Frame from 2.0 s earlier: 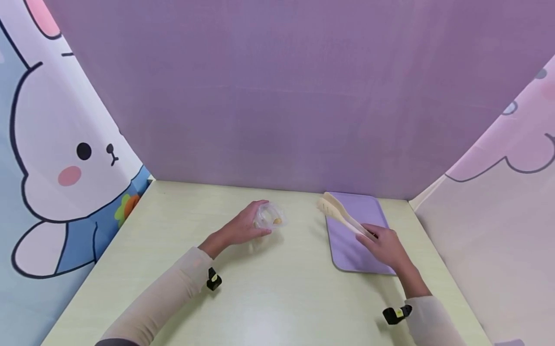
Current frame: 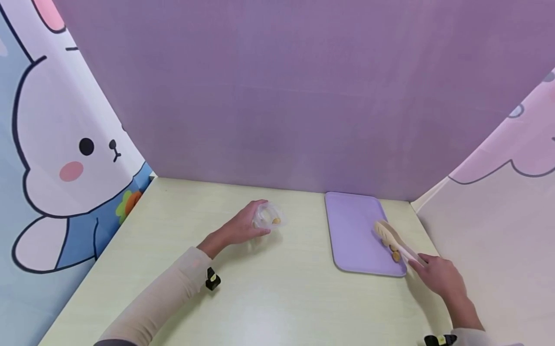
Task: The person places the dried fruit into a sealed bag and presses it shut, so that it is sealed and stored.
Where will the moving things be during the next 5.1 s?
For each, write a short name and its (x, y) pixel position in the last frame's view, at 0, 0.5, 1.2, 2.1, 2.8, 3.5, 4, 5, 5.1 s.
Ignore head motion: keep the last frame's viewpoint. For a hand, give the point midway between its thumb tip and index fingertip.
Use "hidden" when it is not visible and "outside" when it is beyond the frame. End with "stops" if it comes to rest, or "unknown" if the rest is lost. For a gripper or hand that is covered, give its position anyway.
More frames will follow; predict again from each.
cream food tongs: (399, 245) (398, 246) (396, 242) (386, 230) (371, 224) (356, 220) (341, 216) (306, 207) (303, 206)
brown dried fruit piece: (385, 242) (385, 242) (383, 236) (373, 223) (358, 218) (343, 214) (328, 211) (293, 203) (290, 202)
right hand: (412, 257) (410, 257) (409, 255) (398, 246) (384, 240) (368, 235) (352, 232) (319, 223) (316, 223)

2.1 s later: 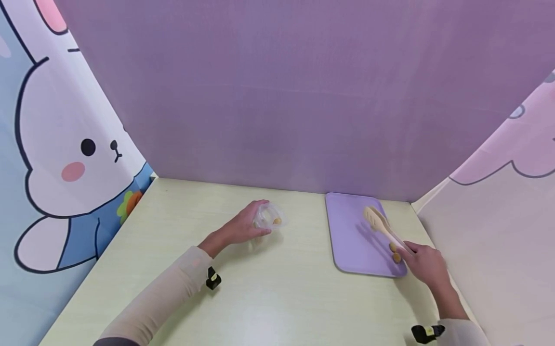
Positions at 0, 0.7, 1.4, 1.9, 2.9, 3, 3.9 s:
cream food tongs: (387, 231) (372, 225) (356, 220) (341, 217) (306, 208) (303, 207) (293, 206)
brown dried fruit piece: (374, 224) (359, 219) (344, 214) (328, 212) (293, 204) (290, 203) hidden
right hand: (398, 247) (384, 241) (368, 235) (352, 232) (319, 224) (316, 224) (307, 223)

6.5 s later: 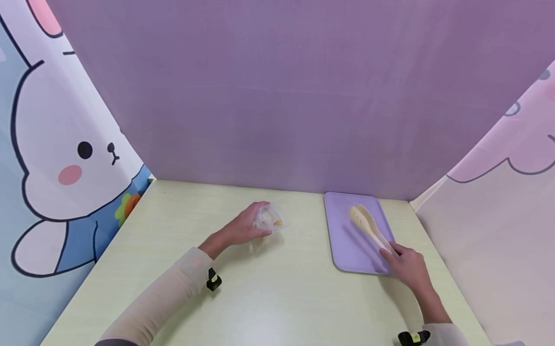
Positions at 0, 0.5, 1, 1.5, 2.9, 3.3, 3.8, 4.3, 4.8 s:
cream food tongs: (372, 231) (387, 236) (398, 245) (402, 249) (390, 238) (381, 230) (367, 225) (352, 219) (337, 215)
brown dried fruit piece: (393, 247) (393, 247) (393, 247) (393, 247) (380, 230) (370, 223) (355, 218) (341, 214) (325, 208)
right hand: (384, 247) (400, 253) (413, 260) (416, 263) (402, 254) (392, 248) (377, 243) (363, 238) (347, 231)

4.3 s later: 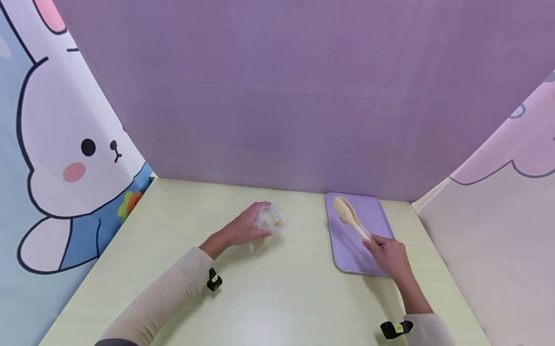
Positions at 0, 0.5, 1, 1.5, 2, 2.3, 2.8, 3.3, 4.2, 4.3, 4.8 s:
cream food tongs: (354, 220) (339, 216) (322, 210) (308, 207) (295, 207) (291, 206) (292, 204) (304, 207) (331, 214) (334, 214) (349, 220)
brown dried fruit piece: (343, 214) (328, 209) (310, 204) (296, 201) (282, 201) (278, 201) (270, 218) stops
right hand: (365, 238) (349, 232) (333, 228) (320, 225) (308, 224) (303, 224) (305, 222) (315, 224) (341, 231) (344, 232) (358, 237)

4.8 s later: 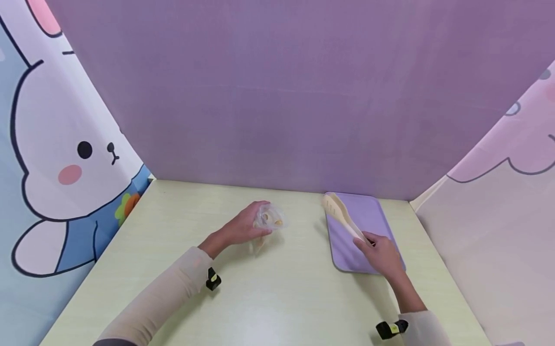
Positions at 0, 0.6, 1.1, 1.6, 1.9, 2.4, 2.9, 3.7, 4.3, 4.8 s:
cream food tongs: (347, 219) (366, 227) (383, 236) (396, 245) (399, 251) (405, 259) (404, 260) (405, 259) (386, 245) (371, 235)
brown dried fruit piece: (395, 256) (395, 256) (395, 256) (395, 256) (395, 256) (395, 256) (393, 255) (394, 255) (375, 244) (360, 234)
right hand: (355, 236) (378, 245) (394, 253) (408, 262) (413, 268) (419, 276) (416, 277) (418, 277) (398, 264) (381, 254)

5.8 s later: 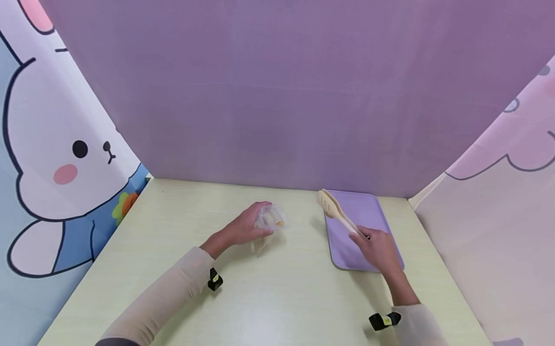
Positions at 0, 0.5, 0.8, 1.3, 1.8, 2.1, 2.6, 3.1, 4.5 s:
cream food tongs: (340, 214) (322, 208) (309, 205) (291, 205) (288, 203) (295, 204) (320, 206) (347, 213) (415, 250)
brown dried fruit piece: (330, 213) (311, 208) (300, 205) (281, 206) hidden hidden hidden hidden hidden
right hand: (351, 231) (334, 225) (321, 222) (304, 221) (301, 221) (307, 222) (330, 223) (354, 231) (425, 267)

